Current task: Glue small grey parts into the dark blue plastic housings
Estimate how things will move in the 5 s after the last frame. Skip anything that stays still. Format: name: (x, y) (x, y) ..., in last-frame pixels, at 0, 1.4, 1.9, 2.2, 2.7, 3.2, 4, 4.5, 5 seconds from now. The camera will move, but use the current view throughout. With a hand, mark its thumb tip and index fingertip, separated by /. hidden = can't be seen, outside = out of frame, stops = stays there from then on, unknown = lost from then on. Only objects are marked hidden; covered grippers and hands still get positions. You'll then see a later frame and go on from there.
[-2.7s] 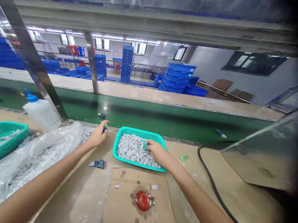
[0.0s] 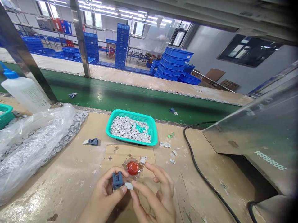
dark blue plastic housing: (118, 181) (113, 173) (114, 179) (103, 179) (107, 182) (113, 185) (113, 183) (113, 180) (88, 144)
small grey plastic part: (129, 186) (137, 168) (136, 167) (136, 166) (136, 165) (121, 184) (120, 185) (118, 184) hidden
left hand: (130, 183)/(125, 180) (122, 176)/(121, 165) (115, 173)/(119, 164) (109, 174)/(112, 164) (114, 183)/(117, 166) (120, 189)/(123, 185) (123, 186)/(128, 176) (122, 184)/(125, 175) (92, 143)/(93, 140)
right hand: (142, 188)/(132, 185) (144, 168)/(141, 169) (144, 170)/(141, 171) (141, 167)/(139, 169) (142, 166)/(140, 167) (131, 182)/(124, 182) (131, 184)/(123, 184) (133, 190)/(130, 170) (158, 168)/(158, 150)

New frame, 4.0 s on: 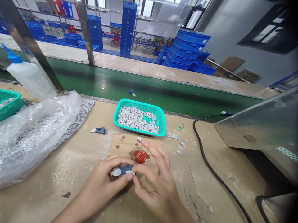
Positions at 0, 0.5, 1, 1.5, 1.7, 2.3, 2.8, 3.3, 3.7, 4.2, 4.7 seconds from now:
dark blue plastic housing: (122, 170) (124, 167) (100, 130) (117, 75) (107, 79) stops
dark blue plastic housing: (132, 93) (132, 93) (132, 93) (132, 93) (132, 100) (129, 132) (134, 177) (142, 182) (141, 180) (125, 173) (125, 166)
small grey plastic part: hidden hidden hidden hidden (154, 128) (150, 134) (144, 180) (154, 190) (153, 185) (146, 156) (145, 157)
left hand: (133, 174)/(138, 164) (133, 172)/(136, 163) (101, 131)/(103, 128) (109, 87)/(109, 86) (117, 91)/(118, 89) (135, 138)/(133, 137) (144, 176)/(140, 175) (152, 183)/(148, 187) (151, 181)/(151, 182) (128, 172)/(132, 165) (129, 172)/(127, 157)
right hand: (141, 173)/(134, 171) (143, 178)/(143, 159) (170, 159)/(172, 140) (159, 129)/(152, 130) (158, 129)/(153, 131) (150, 136)/(147, 135) (156, 180)/(146, 179) (166, 190)/(159, 189) (165, 184)/(158, 184) (153, 156)/(149, 157) (153, 158)/(148, 159)

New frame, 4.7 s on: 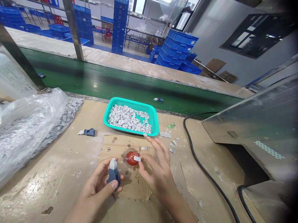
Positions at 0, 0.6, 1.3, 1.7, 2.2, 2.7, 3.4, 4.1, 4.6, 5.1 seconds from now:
dark blue plastic housing: (114, 173) (106, 169) (108, 170) (112, 175) (101, 171) (100, 82) (61, 74) stops
dark blue plastic housing: (159, 100) (159, 100) (159, 100) (159, 100) (159, 100) (159, 100) (111, 72) (106, 183) (110, 182) (114, 182)
small grey plastic part: (137, 159) (138, 158) (143, 156) (122, 174) (108, 172) hidden hidden hidden hidden hidden
left hand: (119, 178)/(118, 160) (111, 169)/(112, 158) (112, 173)/(113, 163) (116, 177)/(118, 168) (106, 167)/(104, 157) (101, 90)/(101, 85) (110, 85)/(114, 83) (120, 202)/(121, 189) unknown
right hand: (145, 160)/(140, 160) (145, 158)/(142, 160) (146, 157)/(144, 159) (133, 173)/(127, 174) (137, 171)/(131, 162) (142, 125)/(133, 119) (145, 125)/(139, 123) unknown

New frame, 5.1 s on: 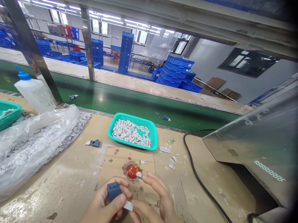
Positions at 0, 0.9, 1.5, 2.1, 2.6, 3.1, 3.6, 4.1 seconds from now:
dark blue plastic housing: (114, 192) (103, 189) (113, 193) (110, 199) (111, 201) (106, 210) (95, 111) (85, 102)
small grey plastic part: (128, 206) (137, 172) (127, 197) (118, 197) (118, 201) (111, 209) hidden hidden
left hand: (126, 193)/(126, 186) (113, 191)/(114, 186) (119, 198)/(123, 190) (119, 206)/(124, 195) (119, 202)/(119, 199) (117, 214)/(121, 187) (102, 116)/(102, 114) (118, 106)/(119, 103)
right hand: (144, 203)/(134, 207) (143, 174)/(140, 175) (138, 192)/(132, 194) (132, 199)/(123, 199) (132, 200)/(124, 192) (130, 202)/(120, 192) (140, 139)/(134, 132) (142, 139)/(139, 139)

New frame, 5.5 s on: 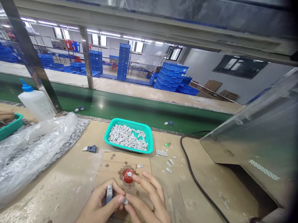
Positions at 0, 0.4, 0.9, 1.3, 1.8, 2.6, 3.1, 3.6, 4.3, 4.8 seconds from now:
dark blue plastic housing: (109, 195) (101, 185) (104, 182) (102, 177) (99, 175) (101, 186) (95, 171) (106, 110) (102, 108) (98, 106)
dark blue plastic housing: (169, 123) (169, 123) (169, 123) (169, 123) (169, 123) (169, 123) (169, 123) (169, 123) (169, 123) (95, 112)
small grey plastic part: (125, 201) (135, 175) (133, 175) (132, 171) (131, 172) (114, 190) (100, 173) hidden hidden hidden
left hand: (125, 193)/(123, 200) (115, 183)/(115, 176) (111, 190)/(110, 171) (104, 176)/(111, 165) (105, 176)/(105, 170) (112, 193)/(114, 183) (102, 167)/(98, 155) (109, 112)/(109, 106) (116, 111)/(117, 106) (104, 118)/(106, 113)
right hand: (136, 199)/(126, 199) (140, 176)/(136, 175) (138, 176)/(134, 175) (138, 171)/(134, 170) (136, 171)/(134, 173) (124, 189)/(118, 190) (129, 181)/(119, 169) (139, 143)/(132, 141) (140, 141)/(137, 143) (138, 138)/(138, 142)

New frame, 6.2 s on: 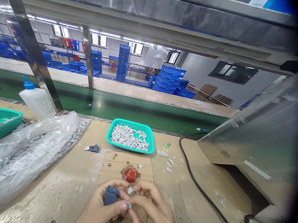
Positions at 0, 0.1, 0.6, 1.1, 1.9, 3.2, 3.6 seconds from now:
dark blue plastic housing: (111, 196) (112, 195) (107, 190) (114, 192) (116, 190) (109, 197) (102, 177)
small grey plastic part: (128, 204) (130, 197) (135, 176) (136, 174) (123, 191) (112, 190) (104, 170)
left hand: (129, 201)/(127, 187) (127, 195)/(126, 182) (116, 192)/(115, 179) (118, 194)/(120, 180) (118, 193)/(124, 189) (114, 187)/(121, 182) (105, 166)/(108, 165)
right hand: (139, 203)/(130, 202) (142, 196)/(135, 194) (141, 178)/(139, 177) (141, 178)/(139, 177) (133, 191)/(127, 190) (143, 189)/(139, 172) (154, 178)/(152, 166)

